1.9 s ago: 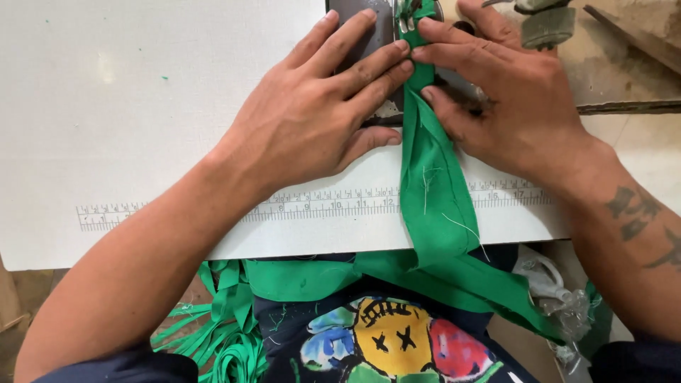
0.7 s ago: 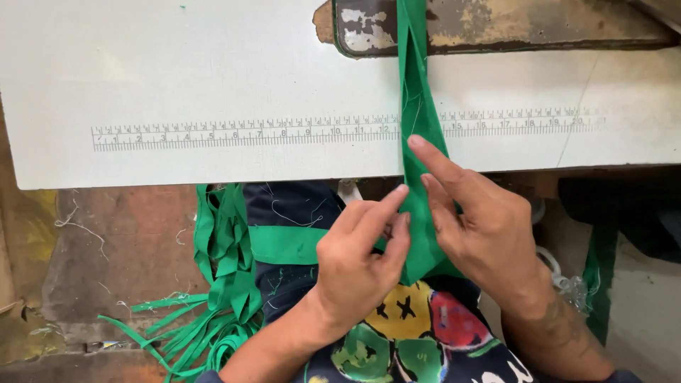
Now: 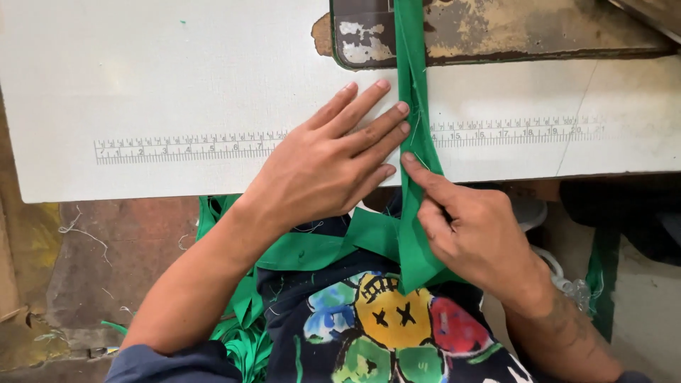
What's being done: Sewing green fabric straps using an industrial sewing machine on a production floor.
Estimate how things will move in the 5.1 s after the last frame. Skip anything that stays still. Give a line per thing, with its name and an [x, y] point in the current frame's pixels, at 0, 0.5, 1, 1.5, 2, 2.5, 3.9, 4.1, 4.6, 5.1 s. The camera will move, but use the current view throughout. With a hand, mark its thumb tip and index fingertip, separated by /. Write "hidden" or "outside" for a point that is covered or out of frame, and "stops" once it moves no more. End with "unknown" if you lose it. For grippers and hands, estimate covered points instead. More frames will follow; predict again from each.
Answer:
long green fabric strip: [419, 170] [411, 181] [410, 161] [415, 124] [414, 130] [416, 174] [411, 168] [414, 171] [411, 133] [409, 107]
left hand: [397, 172]/[410, 128] [387, 182]/[406, 131] [390, 198]/[405, 141] [388, 137]/[402, 90] [384, 88]/[403, 46] [399, 226]/[388, 194] [394, 186]/[407, 144] [395, 185]/[411, 144] [386, 164]/[407, 126] [388, 95]/[403, 59]
right hand: [426, 205]/[407, 159] [443, 151]/[464, 92] [405, 164]/[399, 100] [418, 117]/[405, 56] [421, 66]/[406, 6] [410, 205]/[438, 145] [409, 151]/[406, 84] [412, 159]/[407, 92] [407, 153]/[401, 80] [415, 92]/[402, 18]

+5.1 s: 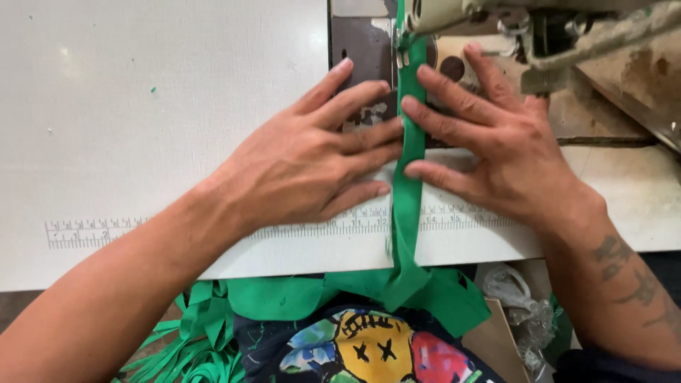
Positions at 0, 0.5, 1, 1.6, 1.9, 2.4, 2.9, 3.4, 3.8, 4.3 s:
long green fabric strip: [408, 197] [419, 258] [417, 272] [418, 276] [404, 263] [403, 256] [402, 253] [414, 259] [415, 249] [412, 210]
left hand: [389, 194]/[404, 150] [397, 285]/[381, 263] [402, 316]/[402, 302] [397, 260]/[417, 219] [391, 260]/[409, 222] [388, 254]/[408, 223] [382, 246]/[408, 215] [397, 263]/[403, 231] [393, 265]/[408, 231] [395, 196]/[413, 160]
right hand: [412, 172]/[404, 108] [420, 277]/[469, 223] [426, 292]/[412, 260] [406, 364]/[395, 325] [429, 227]/[436, 159] [431, 230]/[418, 176] [416, 211]/[414, 199] [422, 213]/[423, 179] [416, 233]/[409, 190] [424, 168]/[413, 129]

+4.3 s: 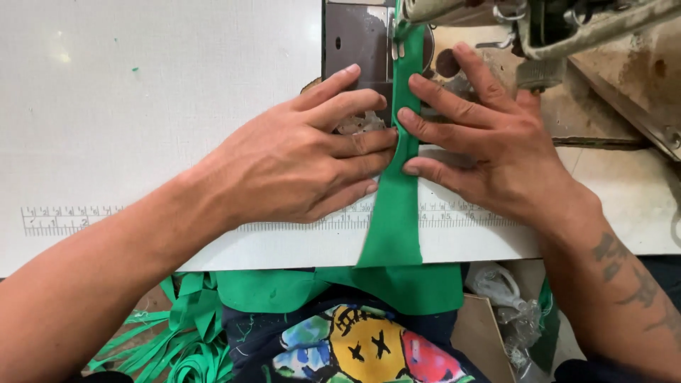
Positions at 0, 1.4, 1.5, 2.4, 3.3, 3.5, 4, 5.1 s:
long green fabric strip: [397, 202] [408, 272] [413, 276] [403, 247] [403, 234] [402, 214] [398, 195] [420, 263]
left hand: [379, 187]/[399, 151] [387, 313]/[380, 280] [387, 301]/[378, 274] [385, 249]/[403, 200] [378, 286]/[393, 231] [375, 262]/[394, 207] [374, 194]/[394, 141] [362, 334]/[357, 291]
right hand: [412, 160]/[401, 118] [440, 288]/[444, 237] [447, 288]/[452, 239] [388, 317]/[384, 271] [384, 259]/[397, 184] [382, 235]/[393, 158] [387, 170]/[393, 90] [446, 246]/[449, 236]

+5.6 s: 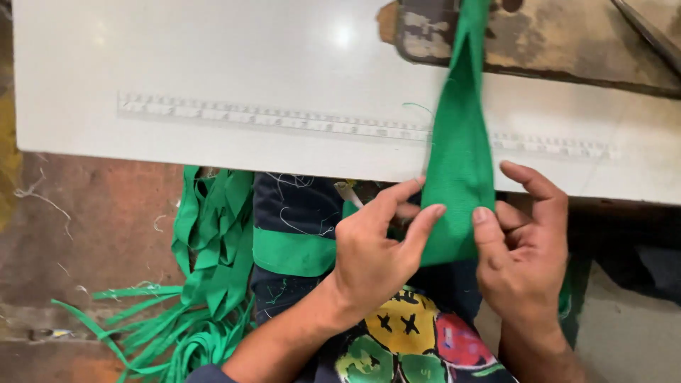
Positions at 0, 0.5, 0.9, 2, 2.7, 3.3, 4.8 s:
long green fabric strip: [458, 170] [461, 160] [466, 171] [468, 173] [466, 154] [473, 116] [465, 150]
left hand: [439, 207]/[421, 179] [444, 219]/[447, 197] [441, 175]/[464, 129] [437, 198]/[463, 146] [435, 216]/[459, 147] [443, 142]/[468, 81] [450, 211]/[449, 198]
right hand: [483, 207]/[504, 171] [455, 223]/[445, 168] [452, 254]/[450, 193] [459, 150]/[473, 85] [450, 165]/[463, 100] [452, 110]/[468, 34] [454, 208]/[451, 153]

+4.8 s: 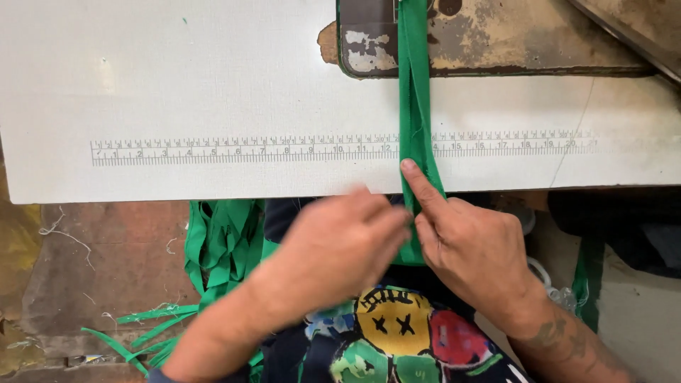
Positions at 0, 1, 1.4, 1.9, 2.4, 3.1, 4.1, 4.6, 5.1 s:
long green fabric strip: [419, 160] [414, 171] [417, 157] [411, 135] [422, 176] [422, 184] [420, 175] [419, 156] [414, 124]
left hand: [406, 223]/[405, 209] [399, 162]/[413, 125] [398, 160]/[408, 123] [395, 105]/[406, 69] [450, 286]/[425, 294] [414, 229]/[406, 212] [398, 182]/[413, 141] [393, 187]/[412, 150] [386, 110]/[406, 78]
right hand: [421, 215]/[408, 163] [423, 143]/[411, 75] [424, 142]/[407, 85] [428, 85]/[407, 36] [426, 194]/[455, 128] [433, 216]/[426, 175] [414, 155]/[410, 87] [412, 175]/[407, 103] [416, 110]/[402, 41]

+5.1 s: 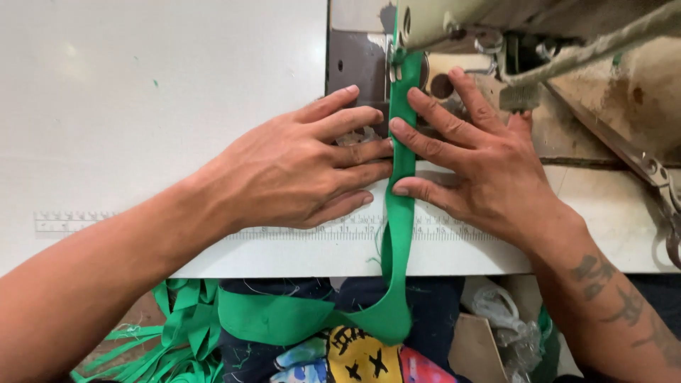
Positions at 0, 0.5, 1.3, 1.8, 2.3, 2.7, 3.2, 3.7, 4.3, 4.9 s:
long green fabric strip: [400, 213] [383, 247] [411, 294] [404, 279] [402, 256] [400, 279] [394, 268] [398, 246] [397, 228] [422, 275]
left hand: [371, 202]/[394, 167] outside/[312, 320] [354, 329]/[345, 295] [388, 318]/[386, 310] [396, 297]/[391, 267] [383, 259]/[397, 217] [373, 285]/[392, 220] [372, 274]/[388, 210] [379, 203]/[394, 139] [341, 355]/[346, 319]
right hand: [402, 189]/[392, 127] [402, 162]/[391, 103] [434, 274]/[434, 265] [418, 294]/[396, 256] [405, 300]/[391, 249] [444, 276]/[458, 227] [382, 242]/[393, 172] [379, 231]/[393, 161] [395, 166]/[396, 99] [434, 294]/[466, 241]

